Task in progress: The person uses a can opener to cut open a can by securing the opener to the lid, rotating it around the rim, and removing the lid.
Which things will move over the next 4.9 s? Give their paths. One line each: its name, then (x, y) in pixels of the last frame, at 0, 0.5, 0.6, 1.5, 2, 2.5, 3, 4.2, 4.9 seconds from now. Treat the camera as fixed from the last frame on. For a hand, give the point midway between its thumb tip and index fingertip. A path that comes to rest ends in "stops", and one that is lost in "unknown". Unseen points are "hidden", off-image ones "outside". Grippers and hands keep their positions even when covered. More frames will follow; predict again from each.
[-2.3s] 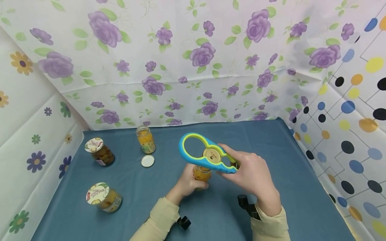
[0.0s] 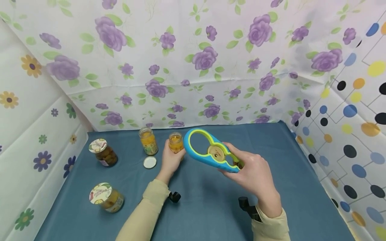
blue and green jar opener: (212, 151) (212, 151) (211, 151) (210, 152) (211, 154) (210, 153) (209, 155) (203, 162) (202, 166)
gold jar lid with white underside: (217, 154) (216, 154) (216, 154) (215, 156) (215, 157) (214, 157) (213, 158) (208, 164) (206, 169)
left hand: (181, 143) (177, 136) (177, 135) (178, 137) (176, 138) (174, 142) (170, 145) (201, 156) (204, 160)
right hand: (218, 156) (218, 157) (217, 157) (217, 159) (216, 159) (216, 160) (217, 160) (213, 164) (211, 165)

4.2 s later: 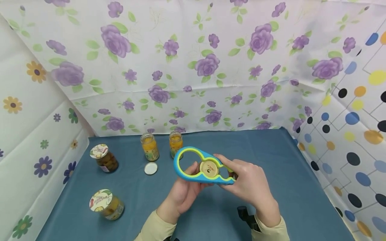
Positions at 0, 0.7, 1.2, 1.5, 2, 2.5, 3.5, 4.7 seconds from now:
blue and green jar opener: (204, 167) (203, 170) (203, 174) (204, 175) (204, 178) (208, 169) (212, 166) (212, 166)
gold jar lid with white underside: (209, 169) (208, 173) (207, 176) (208, 177) (209, 178) (193, 163) (174, 156) (173, 163)
left hand: (203, 160) (206, 165) (205, 168) (205, 169) (206, 174) (194, 164) (176, 154) (176, 160)
right hand: (214, 168) (212, 170) (212, 173) (213, 174) (213, 175) (219, 169) (222, 167) (222, 167)

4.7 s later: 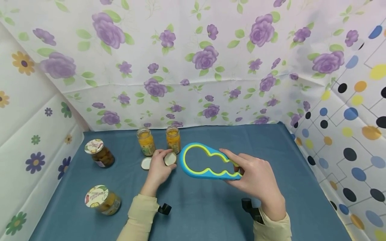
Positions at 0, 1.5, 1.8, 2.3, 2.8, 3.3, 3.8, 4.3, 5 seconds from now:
left hand: (173, 156) (175, 160) (175, 159) (176, 160) (176, 159) (175, 158) (167, 154) (138, 157) (93, 180)

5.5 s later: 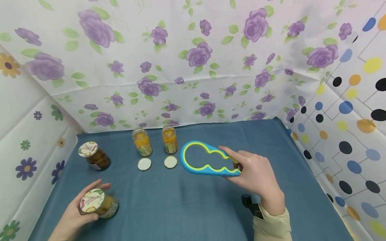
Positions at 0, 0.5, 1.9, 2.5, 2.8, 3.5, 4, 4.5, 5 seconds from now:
blue and green jar opener: (210, 159) (210, 159) (208, 161) (206, 162) (203, 162) (196, 169) stops
glass jar of yellow-green preserves: (104, 206) (104, 204) (105, 194) (165, 170) (187, 167) (198, 178) stops
white patterned jar lid: (92, 200) (92, 200) (89, 188) (163, 162) (185, 160) (199, 171) stops
left hand: (104, 190) (113, 196) (114, 184) (172, 164) (191, 162) (204, 170) (205, 170) (205, 171) (206, 174)
right hand: (219, 161) (218, 161) (216, 162) (215, 163) (211, 162) (206, 168) (203, 171) stops

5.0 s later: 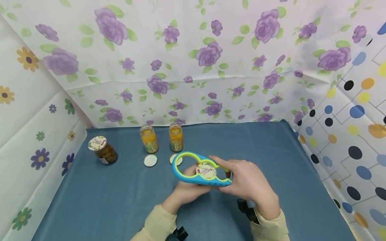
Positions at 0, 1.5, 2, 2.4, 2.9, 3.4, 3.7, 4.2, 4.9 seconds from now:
blue and green jar opener: (201, 169) (202, 175) (206, 172) (213, 164) (224, 158) (230, 156) (230, 155) (236, 154) (237, 154)
glass jar of yellow-green preserves: (203, 179) (202, 182) (203, 179) (203, 179) (202, 176) (201, 169) (200, 157) (203, 138) (206, 137)
white patterned jar lid: (206, 171) (207, 176) (210, 174) (217, 166) (228, 160) (234, 158) (234, 158) (240, 157) (240, 157)
left hand: (212, 173) (213, 178) (212, 177) (211, 177) (208, 175) (206, 169) (206, 155) (205, 136) (204, 134)
right hand: (211, 171) (213, 173) (217, 170) (223, 165) (232, 161) (236, 159) (237, 160) (242, 159) (243, 158)

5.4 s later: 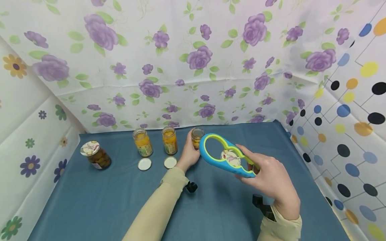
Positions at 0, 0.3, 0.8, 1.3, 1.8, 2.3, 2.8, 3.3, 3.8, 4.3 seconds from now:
blue and green jar opener: (227, 156) (226, 156) (225, 157) (223, 157) (212, 164) (207, 169) (206, 172) (204, 175) stops
white patterned jar lid: (230, 158) (230, 158) (229, 159) (227, 160) (216, 166) (211, 170) (211, 172) (209, 176) stops
left hand: (196, 137) (195, 138) (193, 140) (187, 147) (195, 154) (205, 163) (206, 165) (206, 168) stops
right hand: (233, 160) (232, 160) (231, 161) (230, 161) (221, 163) (217, 166) (216, 169) stops

